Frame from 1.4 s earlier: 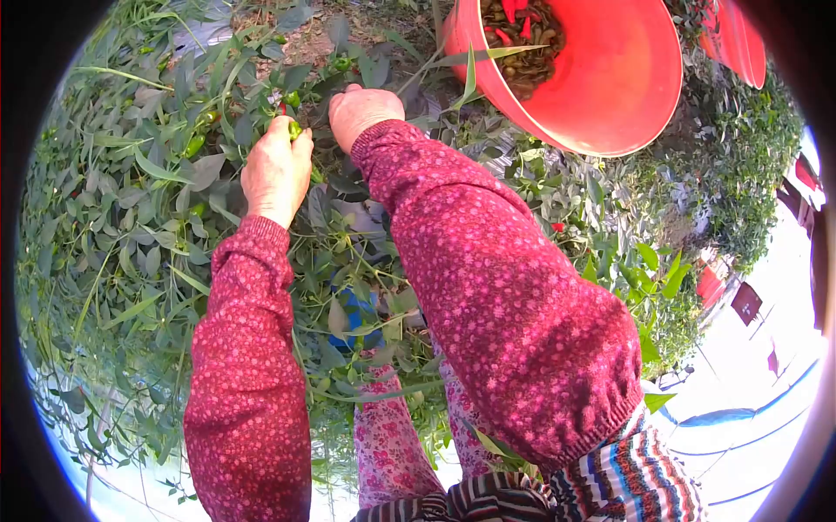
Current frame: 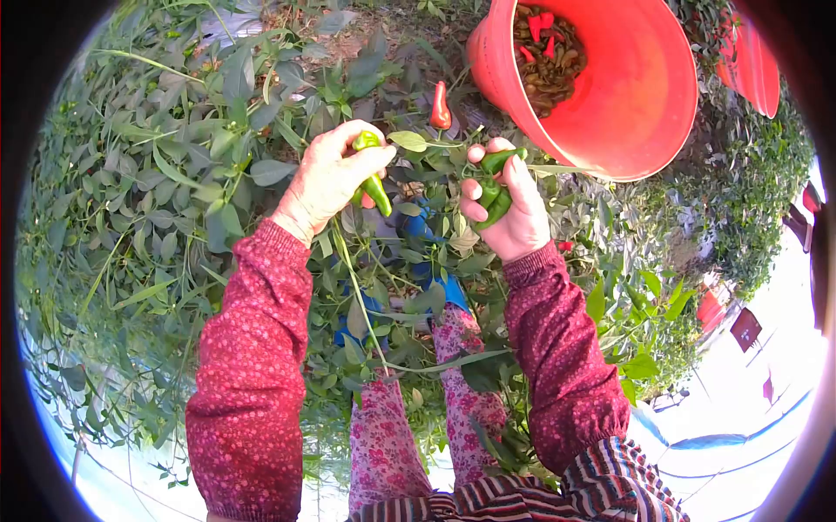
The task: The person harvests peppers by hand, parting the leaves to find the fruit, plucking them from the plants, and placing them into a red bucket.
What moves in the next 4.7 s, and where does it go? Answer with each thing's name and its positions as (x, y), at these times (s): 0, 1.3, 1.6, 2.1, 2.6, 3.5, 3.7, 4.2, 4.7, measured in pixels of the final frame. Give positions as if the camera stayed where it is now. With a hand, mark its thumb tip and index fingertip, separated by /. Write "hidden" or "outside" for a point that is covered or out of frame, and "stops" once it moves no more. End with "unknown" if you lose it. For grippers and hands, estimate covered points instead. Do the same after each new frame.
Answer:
bunch of light green peppers: (371, 172) (407, 252) (394, 278) (386, 255) (392, 284) (376, 252) (394, 227) (446, 243) (416, 244)
bunch of dark green peppers: (495, 187) (453, 248) (470, 235) (437, 257) (458, 256) (462, 247) (488, 248) (498, 247) (509, 245)
red pepper: hidden (436, 272) (420, 294) (415, 252) (428, 246) (457, 209) (489, 208) (465, 208) (509, 205)
left hand: (387, 151)/(386, 145) (433, 223)/(439, 211) (416, 254)/(425, 249) (397, 228)/(389, 227) (409, 265)/(403, 252) (374, 220)/(380, 216) (397, 200)/(394, 178) (454, 227)/(438, 215) (426, 225)/(417, 221)
right hand: (517, 162)/(496, 145) (450, 204)/(434, 207) (479, 192)/(465, 194) (412, 275)/(408, 246) (440, 236)/(436, 232) (479, 204)/(468, 211) (510, 203)/(497, 207) (481, 209)/(475, 203) (530, 199)/(515, 202)

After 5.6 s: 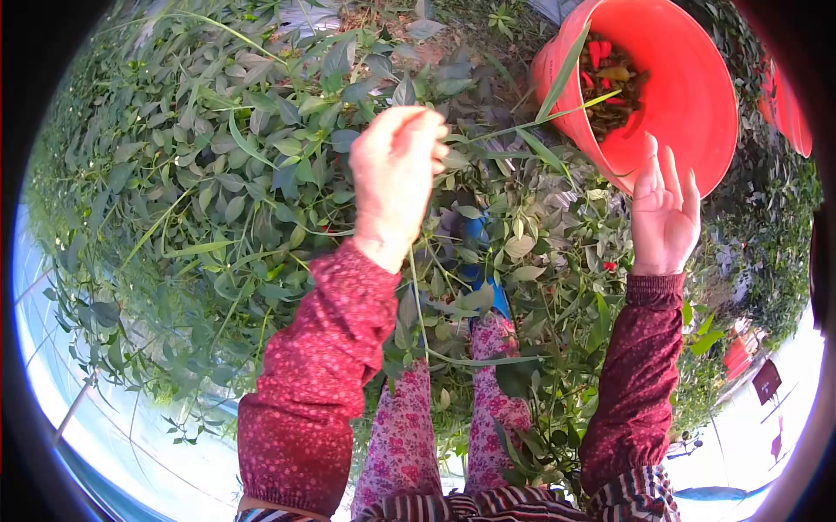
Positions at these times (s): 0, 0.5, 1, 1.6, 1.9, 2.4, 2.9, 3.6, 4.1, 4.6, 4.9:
left hand: (439, 121)/(442, 116) (340, 69)/(321, 91) (343, 130)/(331, 125) (337, 120)/(307, 115) (345, 115)/(334, 111) (374, 203)/(374, 204) (378, 263)/(376, 240) (419, 311)/(426, 298) (355, 269)/(357, 258) (257, 228)/(234, 198) (251, 230)/(256, 222)
right hand: (692, 178)/(663, 146) (435, 172)/(421, 157) (376, 137)/(367, 133) (340, 126)/(335, 127) (335, 148)/(328, 139) (373, 121)/(363, 132) (454, 85)/(405, 101) (386, 260)/(363, 243) (435, 269)/(418, 260) (428, 296)/(409, 274) (385, 301)/(362, 275)

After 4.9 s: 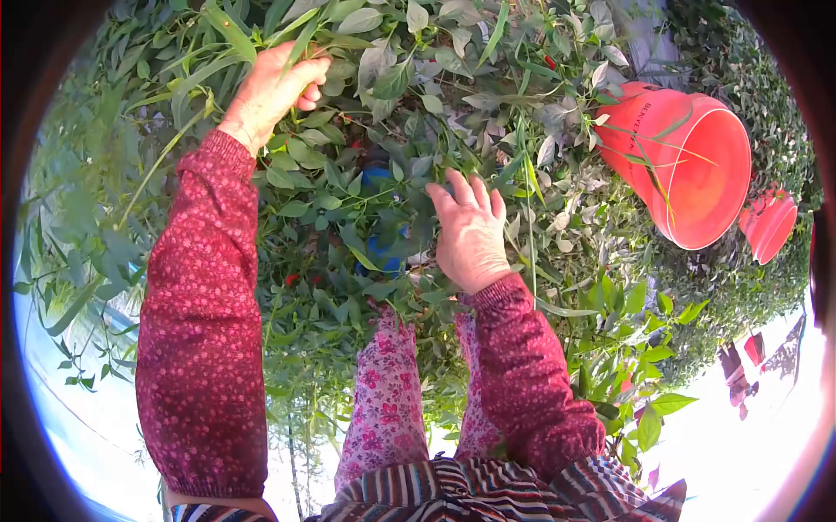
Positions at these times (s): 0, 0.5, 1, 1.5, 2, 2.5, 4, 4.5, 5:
plump green pepper: hidden hidden (348, 257) (364, 241) (381, 226) hidden hidden (355, 238) (363, 235)
bunch of red peppers: hidden hidden hidden hidden hidden (269, 133) hidden (289, 234) (279, 218)
left hand: (325, 61)/(325, 58) (352, 195)/(362, 182) (335, 201)/(356, 195) (378, 209)/(369, 185) (344, 130)/(345, 121) (274, 94)/(280, 94) (260, 176)/(259, 168) (272, 236)/(275, 223) (287, 166)/(280, 159)
right hand: (450, 226)/(433, 185) (364, 204)/(353, 199) (363, 221)/(331, 236) (351, 280)/(340, 280) (369, 234)/(354, 222) (357, 228)/(348, 227) (339, 215)/(330, 210) (342, 211)/(332, 208) (351, 218)/(340, 211)

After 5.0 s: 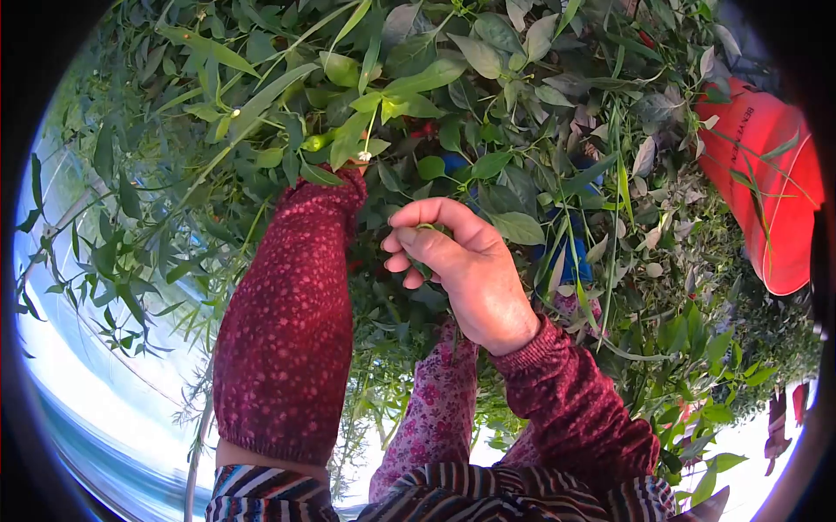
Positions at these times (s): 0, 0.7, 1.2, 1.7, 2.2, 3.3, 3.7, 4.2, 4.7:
plump green pepper: (425, 254) (463, 224) (467, 216) hidden hidden (391, 282) (450, 263) (542, 233) (576, 255)
bunch of red peppers: (337, 215) (326, 191) (355, 236) (402, 194) (277, 242) (347, 231) (426, 207) (503, 169) (549, 194)
slender green pepper: hidden hidden hidden hidden (324, 242) (375, 292) (429, 262) (517, 214) (552, 239)
left hand: (353, 153)/(346, 145) (318, 200)/(316, 181) (363, 236)/(348, 230) (398, 189)/(404, 184) (275, 219)/(289, 224) (364, 232)/(353, 224) (463, 231)/(407, 152) (512, 132)/(489, 72) outside
right hand: (409, 233)/(397, 223) (473, 187)/(456, 177) (477, 182)/(463, 171) unknown

